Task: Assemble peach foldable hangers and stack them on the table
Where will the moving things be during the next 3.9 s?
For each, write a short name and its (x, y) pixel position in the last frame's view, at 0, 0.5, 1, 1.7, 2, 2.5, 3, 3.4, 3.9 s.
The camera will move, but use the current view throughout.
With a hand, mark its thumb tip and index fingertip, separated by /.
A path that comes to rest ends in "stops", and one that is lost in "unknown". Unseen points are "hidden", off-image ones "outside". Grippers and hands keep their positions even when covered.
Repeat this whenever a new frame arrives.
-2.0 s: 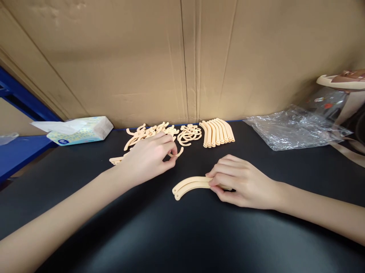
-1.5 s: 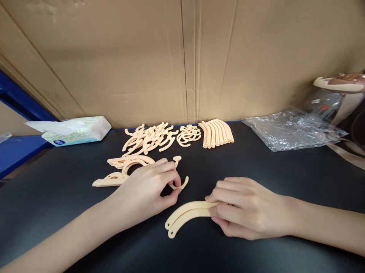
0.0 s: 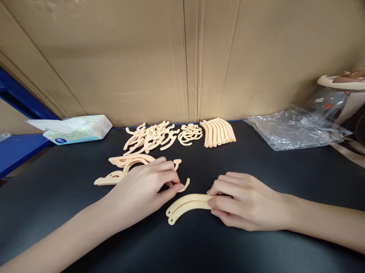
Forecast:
peach hanger hook: (180, 188) (171, 180) stops
small curved peach hanger clip: hidden hidden hidden hidden (143, 147) (149, 143) (198, 184) stops
left hand: (179, 182)/(174, 191) (155, 149)/(151, 154) (148, 148)/(136, 153) (143, 148)/(137, 153) (143, 148)/(137, 153) (153, 148)/(148, 152) (190, 200)/(178, 213) (188, 190)/(170, 202) (183, 176)/(169, 193)
right hand: (213, 208)/(219, 208) (216, 218)/(213, 211) (217, 209)/(216, 209) (217, 208)/(216, 209) (217, 207)/(216, 209) (218, 196)/(213, 198) (218, 187)/(207, 170) (213, 184)/(208, 175) (215, 191)/(208, 176)

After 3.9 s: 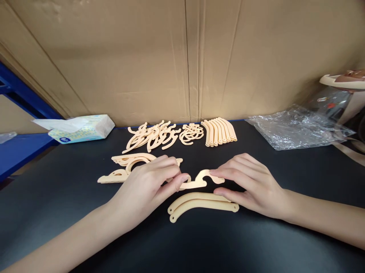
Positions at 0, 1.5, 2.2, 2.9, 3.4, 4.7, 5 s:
small curved peach hanger clip: (199, 181) (206, 167) stops
small curved peach hanger clip: hidden (171, 143) (170, 138) (200, 148) (214, 169) (206, 170) (206, 170)
left hand: (184, 175)/(171, 191) (170, 159)/(169, 152) (171, 160)/(166, 145) (178, 177)/(187, 156) (186, 201)/(197, 174) (186, 187)/(193, 177) (189, 190)/(198, 172)
right hand: (216, 189)/(209, 175) (221, 160)/(219, 163) (221, 160)/(220, 163) (225, 159)/(219, 144) (222, 165)/(212, 159) (222, 161)/(221, 164) (222, 162)/(224, 167)

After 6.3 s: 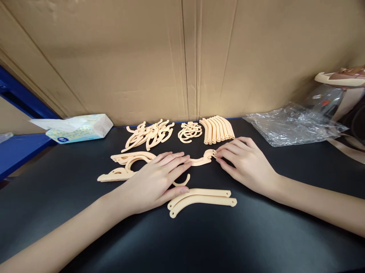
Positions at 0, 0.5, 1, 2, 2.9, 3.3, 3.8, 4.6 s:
peach hanger hook: (181, 184) (181, 184) (181, 184) (171, 153) (172, 172) (166, 166) (168, 171) (166, 166)
long peach hanger arm: (202, 199) (202, 199) (202, 199) (197, 177) stops
long peach hanger arm: (199, 191) (199, 191) (204, 192) (198, 171) (194, 172) stops
left hand: (190, 190)/(193, 164) (190, 195)/(195, 173) (193, 201)/(200, 191) (188, 179)/(194, 172) (184, 173)/(187, 162) (167, 156)/(172, 154) (166, 163)/(174, 156) (176, 169)/(175, 155)
right hand: (220, 157)/(218, 158) (219, 159)/(218, 161) (219, 159)/(215, 157) (218, 158)/(214, 157) (217, 163)/(213, 164) stops

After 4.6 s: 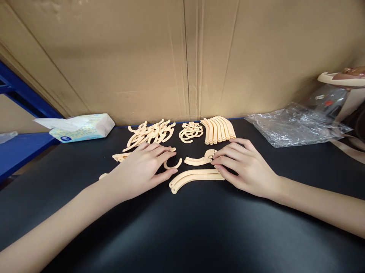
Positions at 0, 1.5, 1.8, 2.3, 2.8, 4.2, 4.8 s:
peach hanger hook: (167, 165) (191, 178) (187, 194) (195, 169) (199, 167) (213, 184) (213, 167)
left hand: (177, 168)/(176, 155) (191, 181)/(203, 161) (194, 187)/(205, 167) (192, 181)/(198, 161) (195, 187)/(196, 162) (193, 185)/(203, 179) (191, 180)/(188, 177)
right hand: (217, 164)/(215, 166) (220, 185)/(216, 173) (219, 185)/(209, 178) (219, 183)/(211, 178) (217, 187)/(215, 181) (218, 225)/(211, 188) (215, 205)/(212, 176)

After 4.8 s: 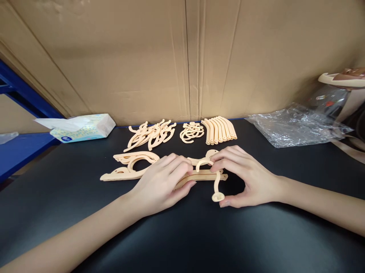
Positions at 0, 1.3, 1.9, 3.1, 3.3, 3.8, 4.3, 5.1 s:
peach hanger hook: (214, 167) (213, 152) (214, 152) (213, 154) (213, 154) (215, 152) (212, 155) (212, 159)
long peach hanger arm: (197, 177) (203, 187) (195, 177) (182, 185) (184, 188) (190, 185) (196, 188) (202, 190)
left hand: (192, 180)/(190, 178) (193, 182)/(194, 183) (188, 167)/(190, 165) (188, 184)/(191, 182) (188, 188)/(193, 185) (199, 190)/(204, 180) (202, 194)/(208, 184) (202, 196)/(217, 184)
right hand: (216, 206)/(214, 176) (213, 177)/(209, 162) (214, 176)/(209, 162) (214, 180)/(206, 167) (214, 180)/(206, 167) (217, 182)/(207, 166) (217, 185)/(207, 169) (217, 193)/(205, 174)

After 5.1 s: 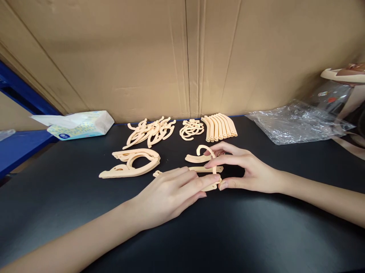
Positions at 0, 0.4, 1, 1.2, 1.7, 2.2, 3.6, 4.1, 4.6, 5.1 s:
peach hanger hook: (213, 155) (212, 161) (217, 156) (217, 154) (219, 154) (218, 156) (225, 152) (201, 146) (196, 145) (189, 143)
long peach hanger arm: (202, 187) (208, 195) (210, 191) (204, 186) (203, 184) (203, 185) (199, 176) (189, 171) (186, 176) (167, 191)
long peach hanger arm: (198, 169) (198, 169) (198, 169) (198, 169) (198, 169) (198, 169) (198, 169) (201, 173) (197, 183) (202, 190)
left hand: (202, 192)/(218, 181) (204, 195)/(221, 186) (204, 190)/(219, 180) (203, 190)/(210, 182) (202, 187)/(209, 183) (202, 189)/(210, 184) (197, 182)/(204, 174) (195, 174)/(198, 166) (196, 174)/(198, 167) (191, 161)/(193, 168)
right hand: (218, 189)/(206, 171) (216, 172)/(211, 170) (216, 169)/(207, 153) (217, 166)/(206, 151) (217, 164)/(208, 152) (217, 170)/(210, 158) (215, 167)/(219, 157) (214, 172)/(211, 170) (213, 181)/(203, 179) (224, 177)/(209, 182)

